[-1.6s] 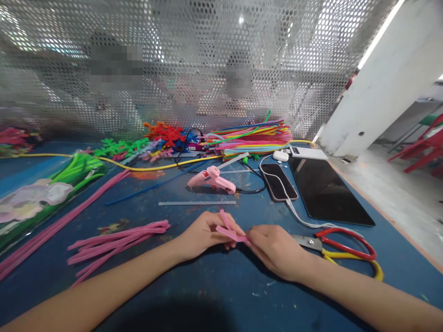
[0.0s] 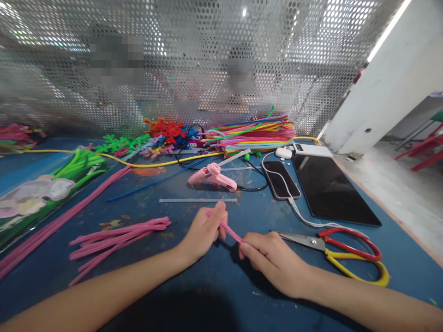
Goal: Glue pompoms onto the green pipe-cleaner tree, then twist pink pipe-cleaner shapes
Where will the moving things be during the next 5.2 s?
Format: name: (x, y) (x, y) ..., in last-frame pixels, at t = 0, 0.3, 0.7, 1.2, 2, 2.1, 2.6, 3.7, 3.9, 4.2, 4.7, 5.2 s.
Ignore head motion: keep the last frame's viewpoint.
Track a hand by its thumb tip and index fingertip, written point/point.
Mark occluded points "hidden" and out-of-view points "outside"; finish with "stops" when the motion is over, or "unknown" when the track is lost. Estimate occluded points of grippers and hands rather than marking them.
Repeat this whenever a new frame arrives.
pink pipe cleaner: (230, 232) (233, 231) (233, 230) (232, 222) (237, 216) (237, 217) (232, 214) (238, 222) (251, 234) (247, 234) (240, 234) (241, 228)
left hand: (224, 202)/(222, 240) (232, 213)/(236, 234) (225, 202)/(236, 220) (213, 189)/(229, 208) (224, 199)/(227, 193) (235, 217)/(239, 208) (235, 212)/(232, 218) (245, 229)/(246, 235) (253, 249)/(246, 263) (251, 238)/(246, 242) (242, 225)/(241, 225) (240, 249)/(238, 216)
right hand: (242, 246)/(244, 265) (244, 245)/(244, 264) (243, 242)/(242, 260) (244, 241)/(242, 260) (247, 235)/(244, 253) (247, 236)/(246, 256) (247, 232)/(245, 248) (250, 229)/(256, 238) (247, 236)/(250, 237) (251, 226)/(257, 236) (258, 214)/(261, 222) (263, 209)/(263, 217)

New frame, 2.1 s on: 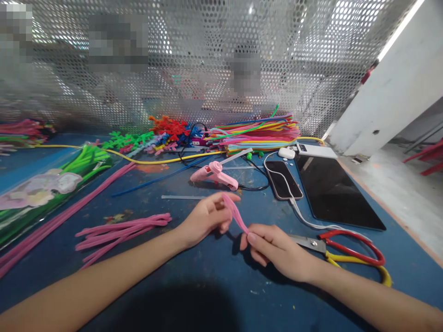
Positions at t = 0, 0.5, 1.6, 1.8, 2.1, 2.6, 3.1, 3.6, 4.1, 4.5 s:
pink pipe cleaner: (237, 216) (232, 212) (238, 220) (251, 233) (247, 233) (240, 232) (241, 227) (239, 218) (234, 211) (235, 215)
left hand: (235, 215)/(239, 206) (235, 211)/(233, 216) (245, 228)/(246, 233) (252, 247)/(245, 262) (251, 236)/(246, 240) (242, 223)/(242, 223) (240, 247)/(239, 214) (235, 246)/(239, 196) (232, 227)/(234, 194) (233, 231)/(229, 210)
right hand: (247, 235)/(245, 254) (247, 231)/(244, 246) (250, 228)/(256, 237) (247, 235)/(250, 236) (251, 225)/(256, 235) (258, 213)/(261, 221) (263, 208)/(264, 216) stops

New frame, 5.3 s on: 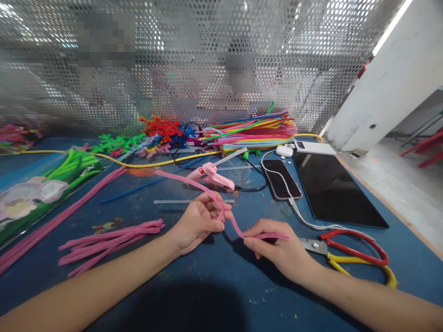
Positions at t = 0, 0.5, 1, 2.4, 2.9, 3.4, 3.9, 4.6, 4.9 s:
pink pipe cleaner: (226, 213) (227, 214) (225, 217) (243, 240) (244, 237) (244, 257) (246, 247) (253, 266) (250, 250)
left hand: (227, 229)/(219, 200) (225, 228)/(220, 199) (220, 228)/(224, 201) (246, 239)/(238, 220) (247, 236)/(245, 228) (250, 262)/(250, 258) (247, 254)/(248, 247) (252, 283)/(253, 264) (251, 265)/(250, 255)
right hand: (243, 242)/(242, 245) (243, 242)/(242, 245) (244, 243)/(243, 246) (257, 241)/(243, 234) (259, 246)/(253, 243) (252, 257)/(245, 248) (258, 248)/(254, 249) (258, 270)/(253, 273) (259, 253)/(255, 257)

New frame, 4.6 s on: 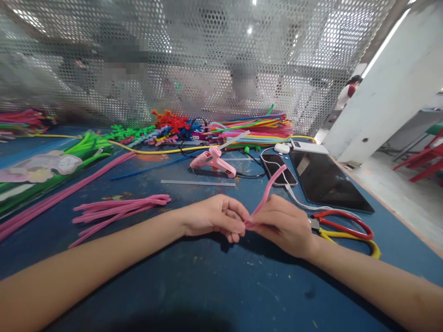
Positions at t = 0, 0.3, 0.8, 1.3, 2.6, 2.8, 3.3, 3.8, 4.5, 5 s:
pink pipe cleaner: (249, 222) (248, 211) (249, 211) (241, 205) (247, 204) (249, 202) (250, 202) (249, 205) (249, 202) (250, 199)
left hand: (248, 233)/(250, 224) (248, 220)/(248, 217) (257, 220)/(248, 219) (247, 206)/(238, 209) (249, 206)/(246, 203) (246, 204)/(247, 202) (244, 200)/(246, 203) (243, 202)/(245, 203) (245, 206)/(256, 206) (247, 202)/(251, 200)
right hand: (254, 226)/(250, 225) (255, 215)/(252, 215) (253, 213)/(250, 218) (247, 217)/(235, 209) (245, 213)/(251, 220) (249, 210)/(252, 217) (249, 209)/(252, 219) (248, 213)/(250, 224) (248, 207)/(248, 220) (248, 203)/(247, 215)

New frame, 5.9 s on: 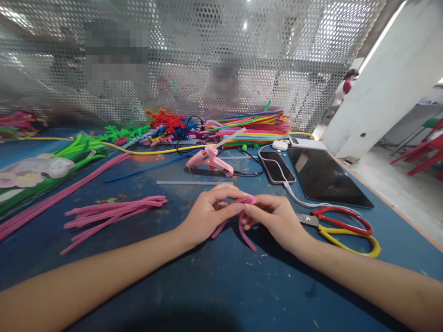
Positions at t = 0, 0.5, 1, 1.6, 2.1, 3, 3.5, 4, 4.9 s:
pink pipe cleaner: (247, 201) (248, 199) (246, 205) (247, 208) (247, 212) (247, 219) (243, 220) (249, 224) (244, 212)
left hand: (246, 206)/(252, 200) (245, 205)/(253, 195) (245, 210)/(255, 201) (241, 212)/(248, 203) (244, 246)/(237, 259) (235, 226)/(244, 223) (244, 220)/(250, 221) (253, 225)/(250, 230) (250, 214)/(244, 218)
right hand: (243, 206)/(242, 214) (244, 205)/(257, 216) (248, 203)/(255, 223) (249, 199)/(257, 219) (252, 249)/(261, 251) (246, 207)/(258, 230) (248, 212)/(257, 235) (253, 227)/(253, 237) (250, 211)/(251, 219)

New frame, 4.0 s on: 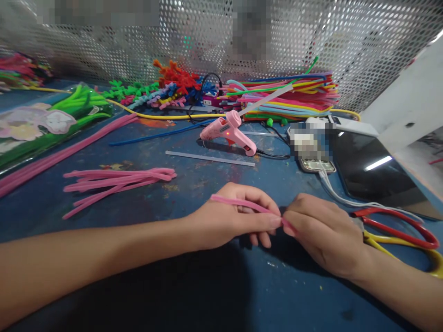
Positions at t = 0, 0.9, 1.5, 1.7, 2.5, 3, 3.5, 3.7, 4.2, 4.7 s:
pink pipe cleaner: (280, 220) (273, 203) (277, 205) (277, 223) (284, 228) (285, 243) (276, 225) (281, 223) (286, 246) (272, 224)
left hand: (288, 224)/(281, 229) (285, 209)/(272, 210) (279, 210)/(274, 213) (274, 225)/(280, 226) (289, 239)/(273, 241) (269, 258)/(279, 256) (298, 244)/(277, 246) (299, 233)/(278, 238) (263, 261)/(279, 259) (291, 251)/(278, 254)
right hand: (286, 225)/(283, 236) (280, 202)/(280, 213) (283, 186)/(286, 223) (278, 209)/(296, 240) (292, 246)/(285, 228) (277, 228)/(290, 268) (299, 238)/(289, 241) (297, 236)/(285, 231) (285, 242)/(296, 263) (305, 259)/(293, 256)

